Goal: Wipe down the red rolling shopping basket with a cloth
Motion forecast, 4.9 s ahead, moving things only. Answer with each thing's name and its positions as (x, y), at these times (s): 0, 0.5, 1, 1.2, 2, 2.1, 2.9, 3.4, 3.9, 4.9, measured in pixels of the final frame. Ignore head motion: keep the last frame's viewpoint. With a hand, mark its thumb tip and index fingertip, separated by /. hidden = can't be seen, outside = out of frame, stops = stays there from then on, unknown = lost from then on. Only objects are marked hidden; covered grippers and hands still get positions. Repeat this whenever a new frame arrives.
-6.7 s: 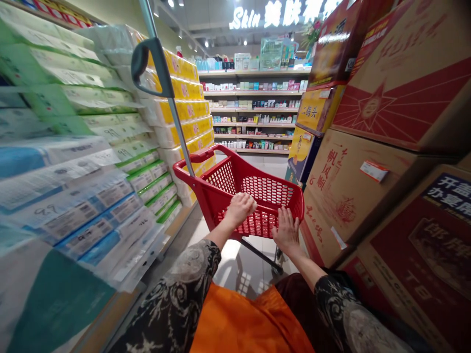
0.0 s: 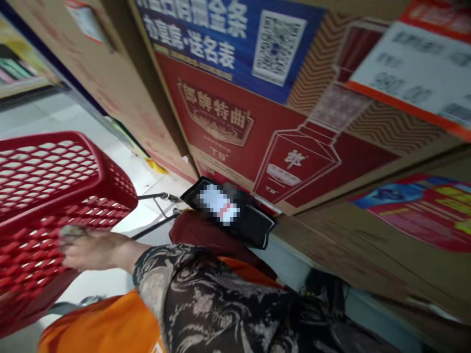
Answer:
white cleaning cloth: hidden hidden (52, 234) (47, 234) (122, 220) (77, 211) (80, 240) (45, 263) outside hidden

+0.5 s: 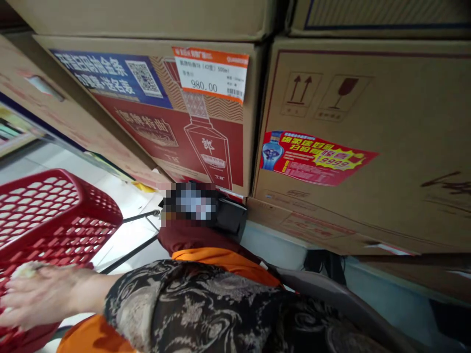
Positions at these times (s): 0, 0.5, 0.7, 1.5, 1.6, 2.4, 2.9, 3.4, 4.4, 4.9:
white cleaning cloth: hidden (41, 248) (40, 253) (106, 232) (62, 228) (72, 257) (43, 281) outside outside hidden

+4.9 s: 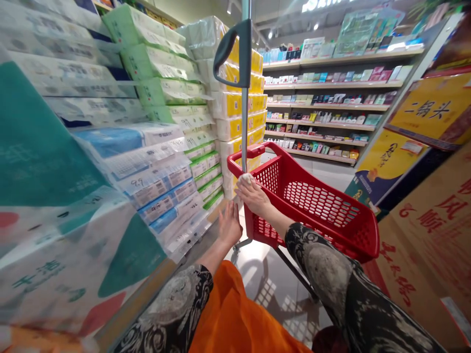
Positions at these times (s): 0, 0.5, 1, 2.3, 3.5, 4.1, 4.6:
red rolling shopping basket: (305, 206) (305, 206) (298, 208) (292, 207) (322, 209) (335, 214) (336, 215)
white cleaning cloth: (245, 182) (235, 176) (246, 74) (348, 237) (316, 202) (304, 233) (319, 190)
left hand: (237, 226)/(237, 204) (229, 213)/(228, 192) (238, 184)/(238, 163) (270, 210)/(271, 191) (261, 199)/(264, 179) (283, 199)/(281, 187) (293, 204)/(288, 197)
right hand: (243, 198)/(236, 192) (235, 191)/(228, 186) (242, 104)/(234, 102) (350, 239)/(346, 228) (319, 210)/(315, 195) (304, 240)/(294, 227) (310, 207)/(299, 194)

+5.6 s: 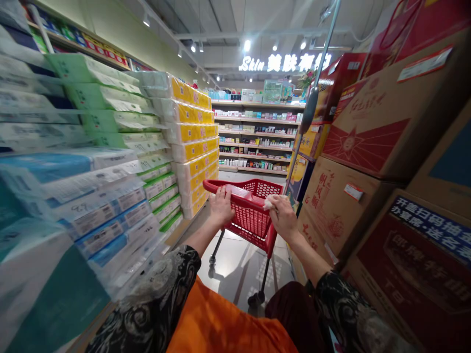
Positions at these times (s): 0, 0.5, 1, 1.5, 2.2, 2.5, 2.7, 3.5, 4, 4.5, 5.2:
red rolling shopping basket: (250, 208) (250, 208) (251, 203) (253, 210) (251, 207) (253, 207) (251, 207) (245, 209) stops
white cleaning cloth: (269, 204) (265, 203) (280, 193) (264, 194) (272, 191) (270, 192) (280, 193) (260, 192) (248, 191) (239, 189) (248, 188)
left hand: (235, 209)/(234, 190) (244, 211)/(246, 193) (243, 212)/(242, 192) (240, 213)/(240, 193) (237, 209)/(238, 191) (239, 208)/(245, 193) (235, 209)/(239, 192) (241, 211)/(241, 192) (231, 208)/(231, 188) (217, 208)/(217, 189) (217, 210)/(219, 190)
right hand: (270, 207)/(266, 201) (268, 208)/(265, 206) (275, 192)/(272, 188) (270, 200)/(263, 192) (272, 195)/(267, 188) (272, 195)/(267, 189) (281, 198)/(276, 190) (265, 185)/(266, 179) (252, 194)/(246, 189) (242, 195)/(236, 188) (251, 192)/(247, 186)

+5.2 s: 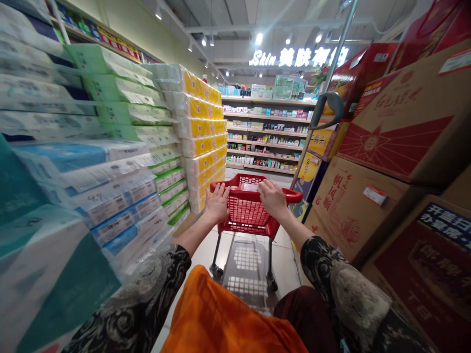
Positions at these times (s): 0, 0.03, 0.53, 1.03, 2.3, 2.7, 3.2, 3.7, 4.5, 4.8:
red rolling shopping basket: (249, 206) (249, 206) (247, 207) (245, 205) (260, 202) (260, 202) (251, 204) (250, 205) (252, 204) (254, 206)
white cleaning cloth: (261, 186) (267, 186) (252, 186) (251, 280) hidden (224, 231) (284, 184) (287, 193) (247, 182) (253, 189)
left hand: (228, 207)/(229, 187) (228, 207)/(229, 187) (247, 192)/(250, 178) (258, 199)/(259, 185) (220, 259)/(218, 252) (228, 228)/(225, 226) (290, 191)/(287, 184) (284, 198)/(285, 193) (246, 187)/(246, 184) (249, 193)/(249, 190)
right hand: (263, 191)/(258, 184) (266, 190)/(263, 184) (253, 191)/(253, 172) (276, 195)/(274, 189) (225, 275)/(222, 275) (242, 239)/(234, 232) (290, 193)/(287, 183) (289, 203)/(286, 186) (276, 198)/(276, 188) (287, 195)/(285, 189)

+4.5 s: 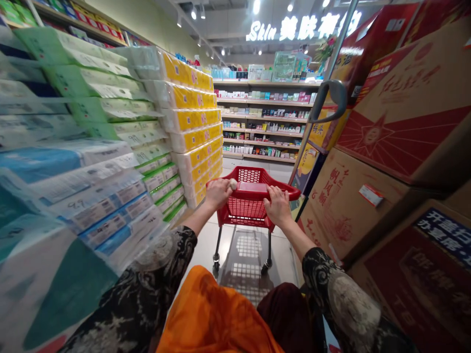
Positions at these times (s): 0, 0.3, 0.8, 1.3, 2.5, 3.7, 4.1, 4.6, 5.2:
red rolling shopping basket: (248, 198) (250, 199) (247, 201) (239, 203) (247, 209) (248, 212) (246, 208) (247, 204) (245, 212)
white cleaning cloth: (232, 184) (238, 191) (255, 202) (258, 199) (250, 208) (203, 207) (236, 207) (246, 211) (266, 211)
left hand: (233, 187)/(234, 184) (236, 194)/(237, 190) (250, 205)/(254, 203) (255, 202)/(260, 198) (248, 217)/(250, 206) (205, 208)/(209, 206) (235, 207)/(239, 208) (245, 211)/(243, 213) (266, 212)/(267, 210)
right hand: (265, 198)/(266, 187) (277, 194)/(276, 187) (275, 193)/(272, 187) (280, 204)/(275, 201) (275, 216)/(277, 204) (276, 224)/(271, 209) (273, 224)/(270, 209) (275, 225)/(269, 209) (284, 217)/(281, 205)

